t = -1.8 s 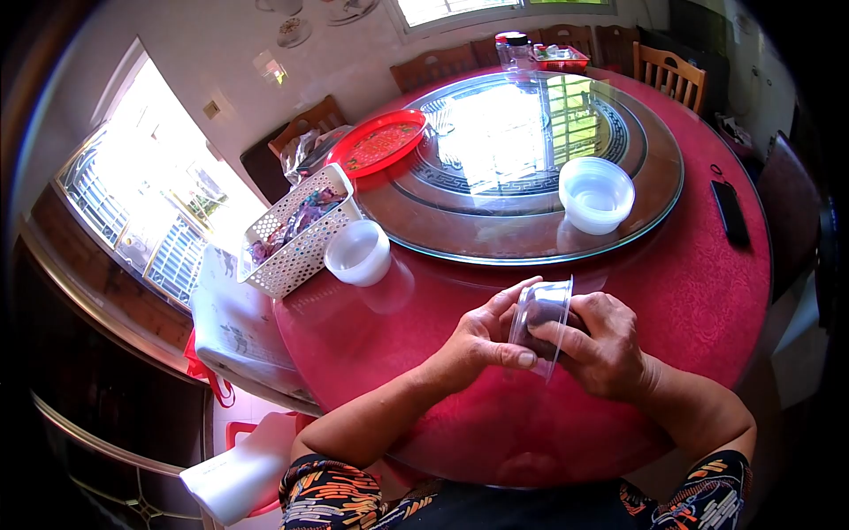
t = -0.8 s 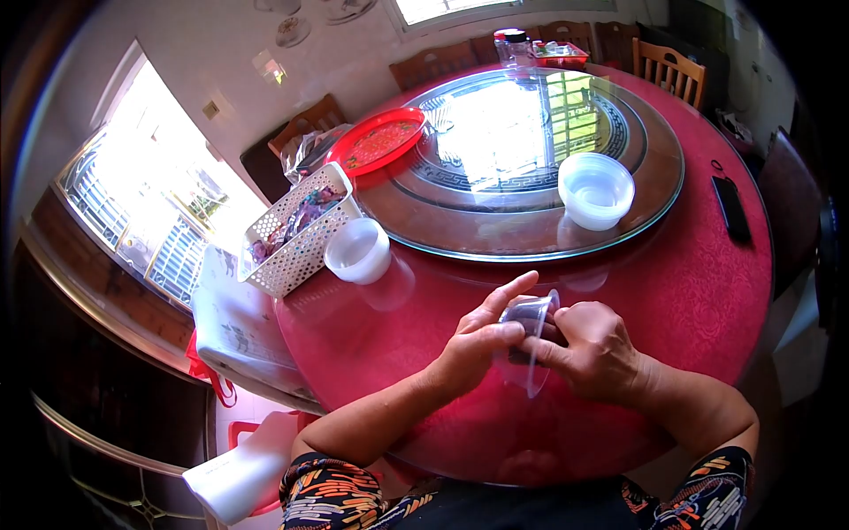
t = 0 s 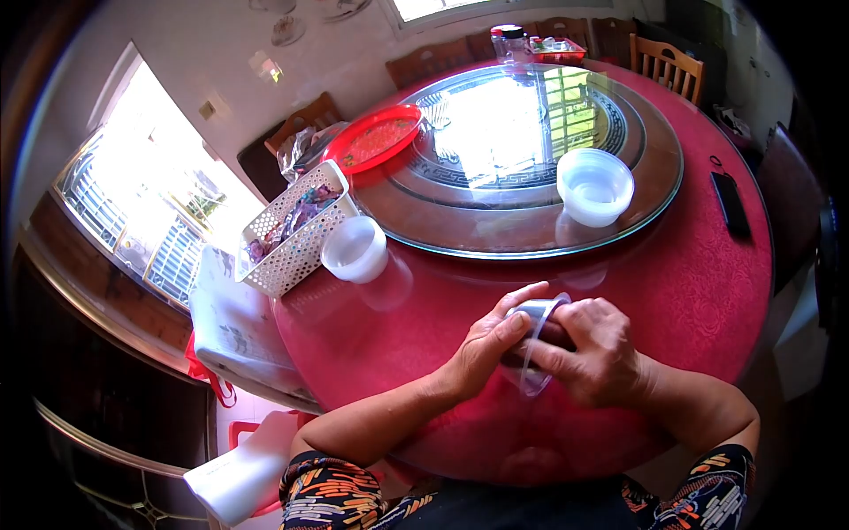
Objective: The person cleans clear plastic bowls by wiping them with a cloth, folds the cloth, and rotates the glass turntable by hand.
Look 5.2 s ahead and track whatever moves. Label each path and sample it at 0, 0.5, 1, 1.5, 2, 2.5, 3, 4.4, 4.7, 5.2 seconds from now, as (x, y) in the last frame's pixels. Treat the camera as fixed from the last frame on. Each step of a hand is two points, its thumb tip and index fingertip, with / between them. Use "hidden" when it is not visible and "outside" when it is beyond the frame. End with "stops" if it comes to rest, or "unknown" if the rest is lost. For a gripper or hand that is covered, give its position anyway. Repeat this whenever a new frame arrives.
clear plastic bowl: (533, 343) (527, 347) (526, 348) (490, 336) (485, 328) (508, 351) (478, 317) (514, 345) (508, 327) (518, 320)
dark brown cloth: (539, 342) (526, 363) (539, 332) (517, 372) (511, 332) (516, 327) (522, 318) (523, 360) (532, 334) (536, 332)
left hand: (523, 318)/(537, 285) (526, 326)/(537, 285) (509, 303)/(535, 289) (495, 342)/(496, 278) (495, 342)/(485, 273) (490, 289)/(536, 299) (463, 287)/(482, 260) (503, 307)/(529, 290) (512, 342)/(508, 260) (526, 360)/(513, 268)
right hand: (539, 359)/(523, 338) (525, 390)/(516, 356) (538, 347)/(521, 334) (508, 387)/(499, 349) (513, 358)/(503, 336) (519, 351)/(502, 339) (521, 337)/(514, 298) (514, 374)/(501, 339) (533, 322)/(515, 294) (545, 308)/(513, 292)

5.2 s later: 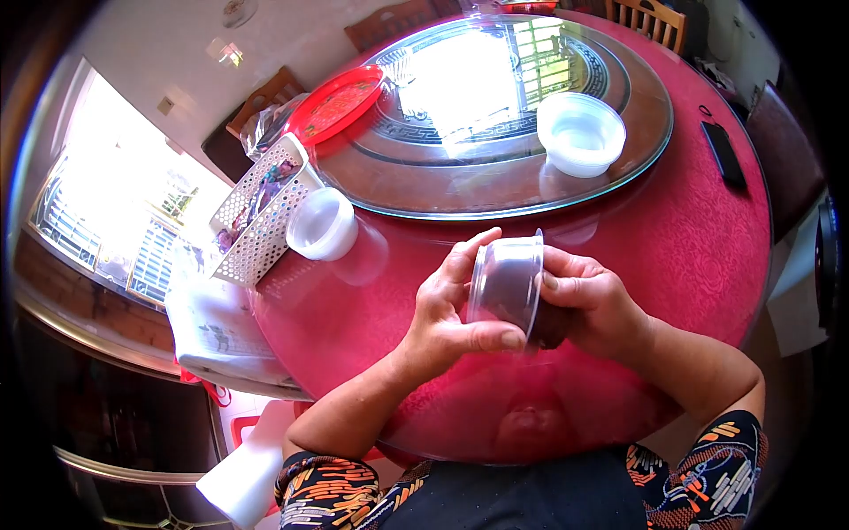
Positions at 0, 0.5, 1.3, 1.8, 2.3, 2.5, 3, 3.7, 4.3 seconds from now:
clear plastic bowl: (507, 291) (506, 308) (511, 287) (501, 320) (499, 315) (497, 303) (501, 315) (478, 305) (495, 321)
dark brown cloth: (528, 305) (510, 316) (526, 290) (502, 333) (508, 302) (509, 289) (504, 322) (521, 351) (522, 269)
left hand: (519, 340)/(495, 230) (500, 291)/(510, 250) (533, 350)/(497, 222) (493, 321)/(513, 251) (480, 277)/(512, 244) (499, 304)/(503, 235) (488, 276)/(516, 256) (480, 326)/(471, 237) (450, 257)/(499, 246)
right hand: (537, 276)/(498, 258) (508, 346)/(482, 330) (540, 260)/(508, 253) (509, 356)/(480, 340) (511, 327)/(498, 311) (514, 314)/(501, 297) (506, 339)/(491, 331) (506, 337)/(475, 321) (518, 301)/(507, 269)

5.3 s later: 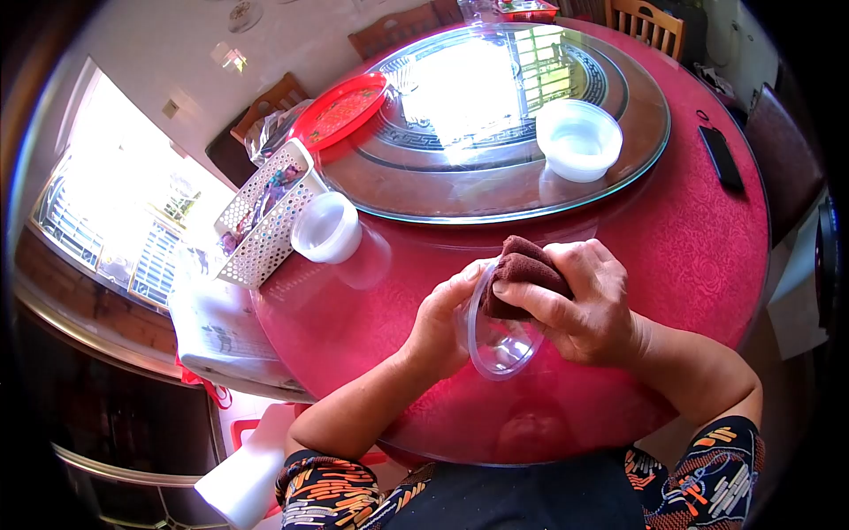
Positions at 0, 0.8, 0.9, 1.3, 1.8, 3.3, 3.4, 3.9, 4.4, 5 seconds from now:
clear plastic bowl: (500, 322) (478, 302) (488, 309) (499, 311) (503, 326) (530, 302) (529, 300) (514, 301) (524, 318) (438, 300)
dark brown cloth: (524, 278) (513, 349) (509, 349) (512, 308) (505, 333) (518, 300) (522, 296) (520, 295) (527, 276) (526, 288)
left hand: (465, 262)/(508, 259) (475, 313)/(476, 239) (486, 320)/(486, 245) (492, 288)/(510, 253) (490, 287)/(525, 269) (496, 280)/(492, 270) (499, 281)/(494, 271) (472, 261)/(465, 271) (500, 295)/(489, 278) (426, 248)/(417, 222)
right hand: (521, 298)/(508, 277) (507, 345)/(482, 323) (503, 359)/(485, 329) (515, 328)/(494, 310) (507, 355)/(487, 342) (533, 322)/(521, 308) (531, 319)/(520, 301) (516, 332)/(516, 286) (526, 316)/(527, 265) (522, 332)/(524, 278)

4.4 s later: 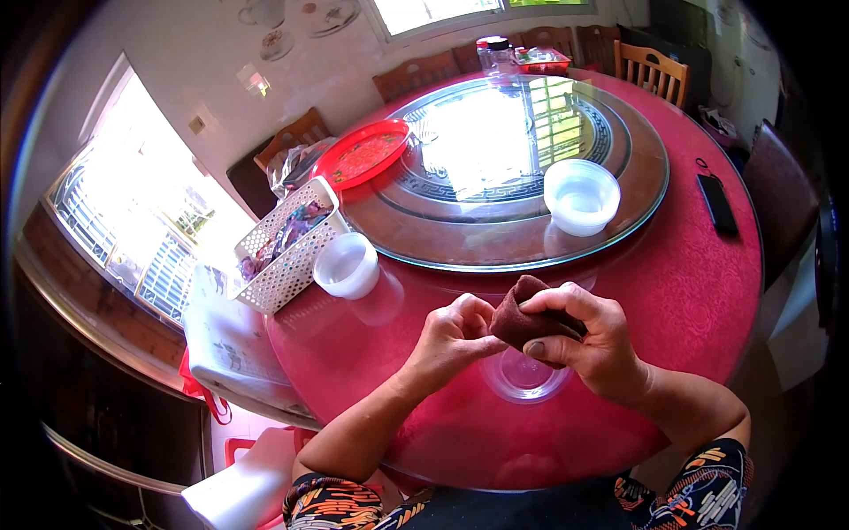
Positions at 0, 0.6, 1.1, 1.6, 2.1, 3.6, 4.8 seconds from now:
clear plastic bowl: (524, 358) (449, 338) (440, 334) stops
dark brown cloth: (528, 318) (527, 328) (510, 354) (500, 350) (506, 344) (525, 367) (528, 374)
left hand: (504, 336)/(495, 321) (441, 292)/(436, 268) (504, 354)/(518, 311) (488, 342)/(499, 329) (507, 384)/(512, 318) (526, 395)/(514, 354) (526, 409)/(511, 357)
right hand: (526, 352)/(529, 309) (522, 365)/(525, 320) (512, 385)/(503, 365) (521, 377)/(509, 358) (527, 369)/(515, 337) (542, 395)/(526, 349) (553, 405)/(525, 354)

